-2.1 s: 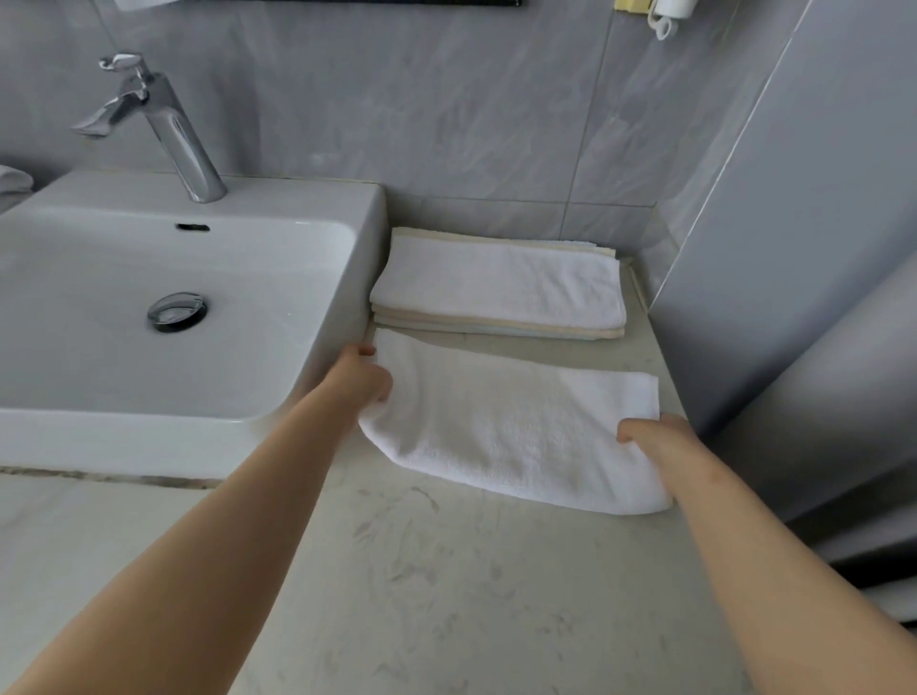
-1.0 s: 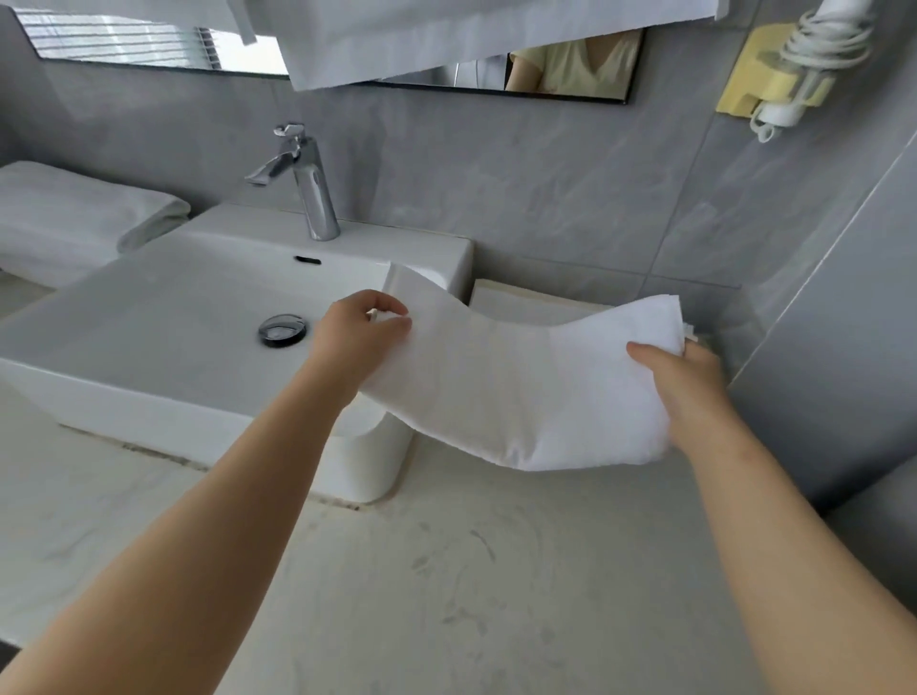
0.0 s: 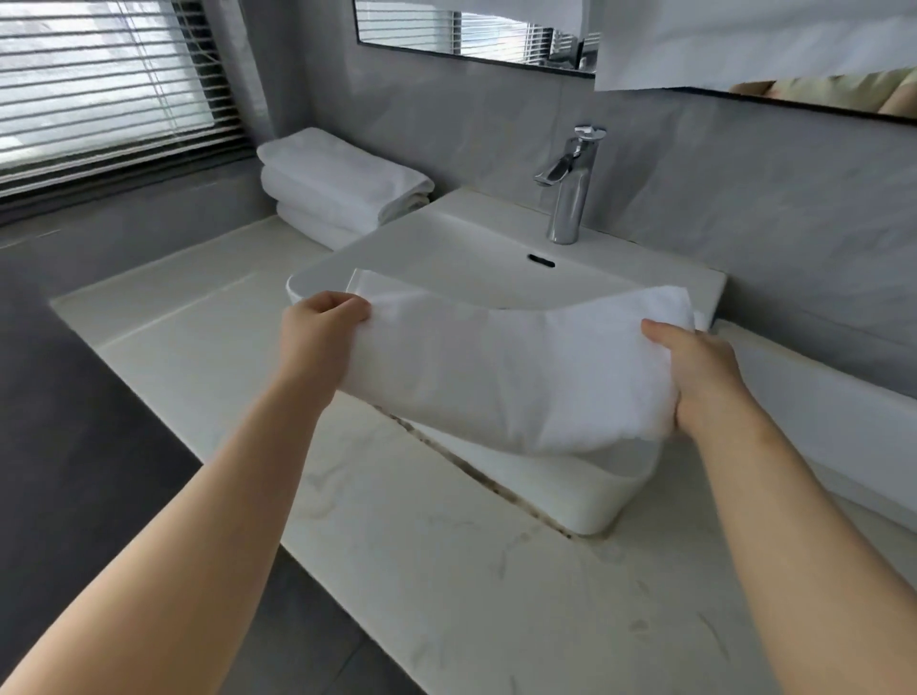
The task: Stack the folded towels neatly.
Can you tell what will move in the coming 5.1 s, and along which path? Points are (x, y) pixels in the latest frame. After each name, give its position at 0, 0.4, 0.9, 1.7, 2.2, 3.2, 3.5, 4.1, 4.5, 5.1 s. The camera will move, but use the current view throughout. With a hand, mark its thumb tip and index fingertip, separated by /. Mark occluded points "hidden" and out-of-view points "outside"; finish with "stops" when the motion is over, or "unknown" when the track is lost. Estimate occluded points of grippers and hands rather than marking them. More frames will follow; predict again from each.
folded white towel: (513, 375) (431, 347) (289, 346) (72, 356) (29, 284) (147, 168) (214, 156) (347, 154) (404, 166) (421, 213)
left hand: (369, 308)/(373, 308) (241, 277)/(242, 277) (4, 303)/(6, 300) outside outside outside outside (148, 54)/(149, 49) (242, 65)/(250, 64) (285, 110)/(297, 113)
right hand: (642, 323)/(650, 328) (508, 277)/(517, 281) (320, 262)/(334, 266) (83, 242)/(92, 246) (28, 169)/(27, 167) (89, 52)/(100, 58) (159, 42)/(163, 49) (307, 55)/(312, 62) (371, 84)/(377, 87) (404, 142)/(415, 156)

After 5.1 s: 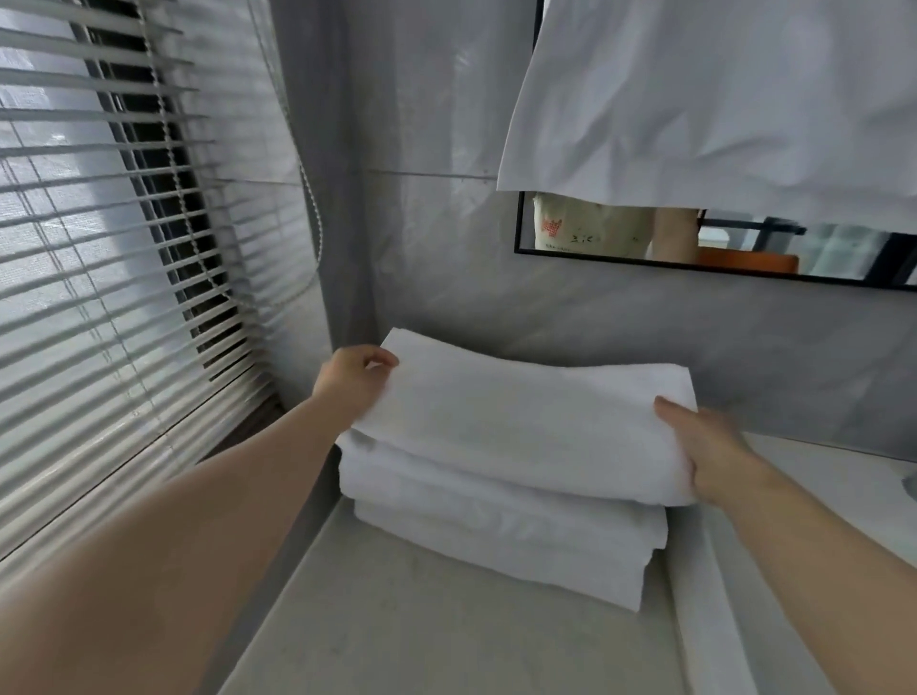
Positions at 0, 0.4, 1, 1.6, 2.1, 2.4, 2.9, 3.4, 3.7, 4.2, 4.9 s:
folded white towel: (527, 424) (518, 438) (517, 444) (499, 397) stops
left hand: (378, 358)/(400, 359) (367, 375)/(390, 376) (405, 378)/(392, 334) (564, 376)/(577, 309) outside outside outside outside outside outside outside
right hand: (649, 397)/(646, 406) (638, 415)/(639, 424) (625, 410)/(655, 364) (733, 421)/(758, 339) outside outside outside outside outside outside outside

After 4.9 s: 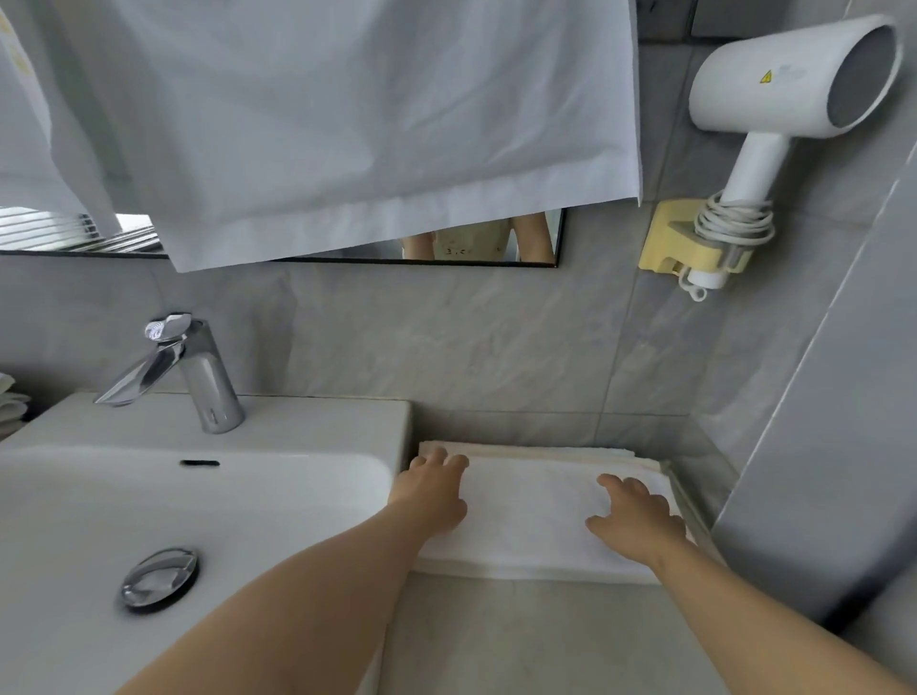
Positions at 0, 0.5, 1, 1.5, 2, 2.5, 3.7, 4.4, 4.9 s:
folded white towel: (533, 509) (533, 509) (542, 512) (548, 513) (541, 520) (522, 518) (58, 508) outside outside
left hand: (458, 493)/(464, 454) (462, 519)/(452, 488) (460, 521)/(430, 468) (468, 463)/(427, 466) (468, 476)/(450, 463) (422, 418)/(412, 428) outside outside outside
right hand: (589, 512)/(600, 470) (585, 535)/(622, 503) (591, 547)/(665, 506) (640, 512)/(654, 501) (592, 502)/(612, 493) (608, 483)/(618, 473) (308, 379)/(339, 385) outside/(0, 443) outside

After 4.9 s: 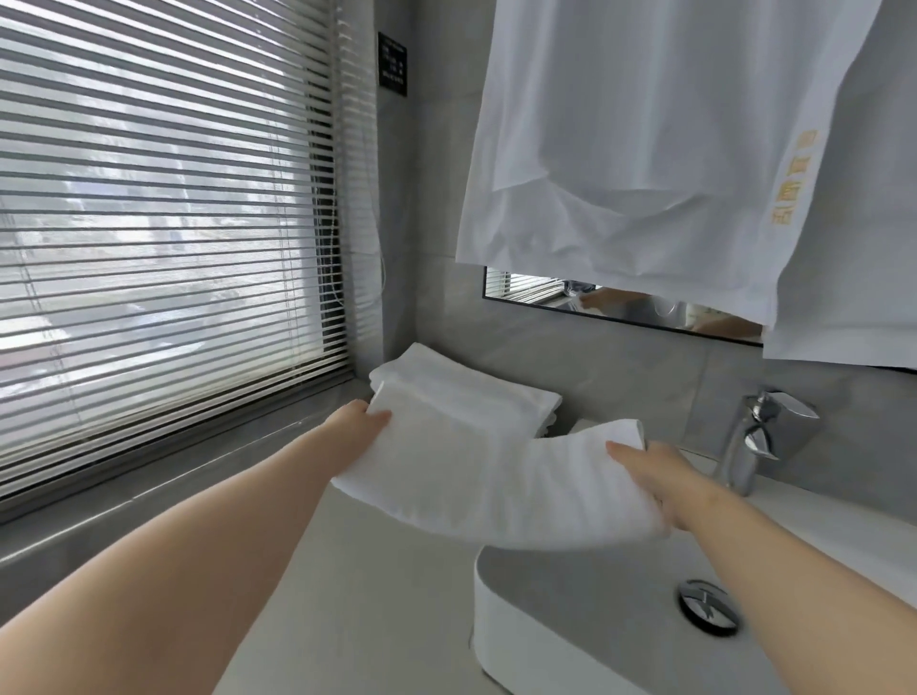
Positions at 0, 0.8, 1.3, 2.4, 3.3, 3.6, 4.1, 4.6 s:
folded white towel: (502, 484) (487, 433) (474, 390) (484, 415) (471, 390) stops
left hand: (386, 407)/(377, 419) (382, 391)/(380, 388) (370, 341)/(363, 331) (396, 360)/(391, 356) (431, 353)/(440, 342) (472, 357)/(483, 345) (575, 393)/(593, 377) (792, 500)/(792, 472)
right hand: (604, 445)/(606, 451) (562, 405)/(563, 405) (528, 372)/(533, 369) (527, 399)/(534, 405) (527, 390)/(544, 381) (553, 384)/(570, 373) (686, 436)/(701, 423) outside

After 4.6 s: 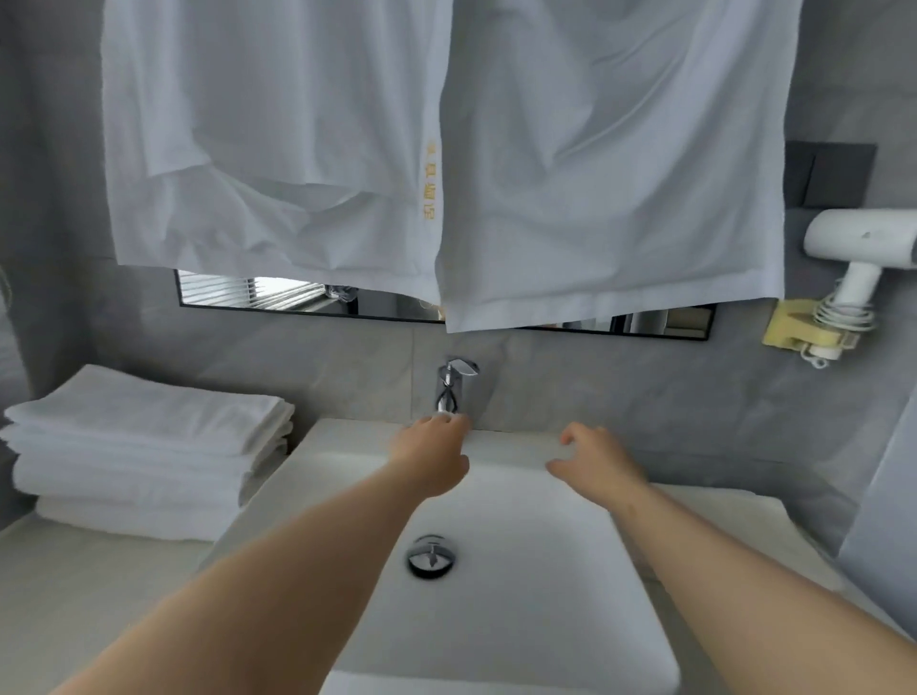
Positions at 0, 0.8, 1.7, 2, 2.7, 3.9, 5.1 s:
folded cream towel: (724, 523) (724, 523) (724, 523) (724, 523) (707, 532) (711, 529) (694, 519)
left hand: (460, 448)/(462, 424) (615, 507)/(619, 478) (699, 555)/(683, 534) (684, 539)/(650, 524) (631, 541)/(625, 532) (631, 500)/(629, 501) (583, 444)/(570, 455)
right hand: (551, 459)/(560, 438) (663, 537)/(670, 513) (818, 585)/(809, 566) (801, 562)/(791, 548) (784, 564)/(785, 535) (780, 530)/(782, 535) (766, 488)/(755, 476)

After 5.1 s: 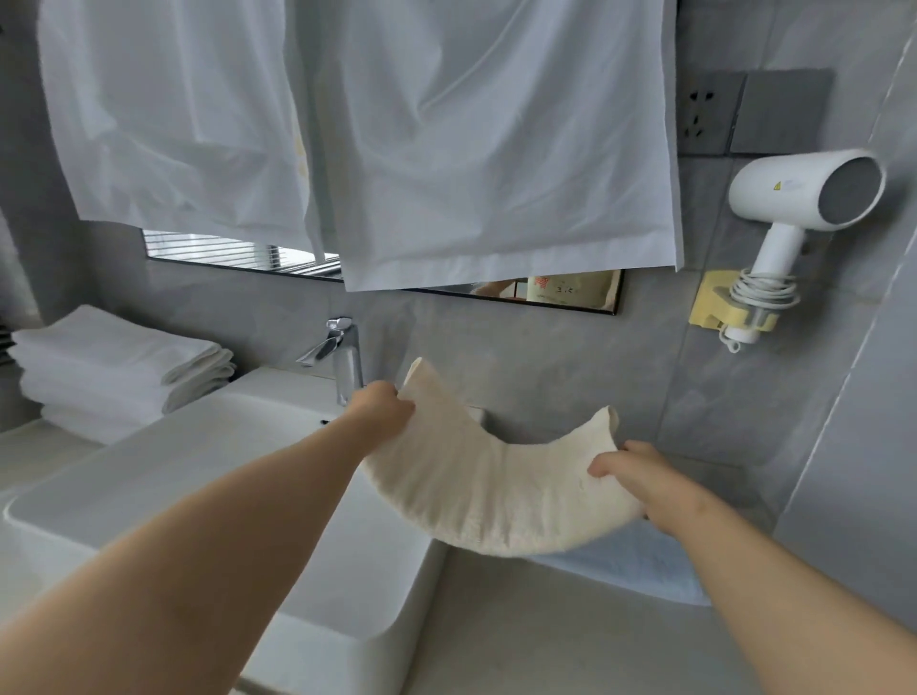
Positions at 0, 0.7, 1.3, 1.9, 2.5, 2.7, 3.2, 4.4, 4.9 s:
folded cream towel: (502, 490) (208, 461) (87, 440) (75, 413) (73, 346) (88, 332) (124, 343) stops
left hand: (403, 401)/(397, 412) (81, 380)/(79, 388) outside outside outside (6, 279)/(1, 286) (53, 298)/(53, 304) (52, 294)/(68, 289) (156, 331)/(176, 329)
right hand: (587, 470)/(593, 459) (302, 409)/(308, 405) (179, 400)/(185, 397) (150, 378)/(155, 378) (143, 328)/(151, 329) (155, 319)/(163, 320) (185, 336)/(188, 338) (137, 310)/(141, 306) (224, 356)/(229, 355)

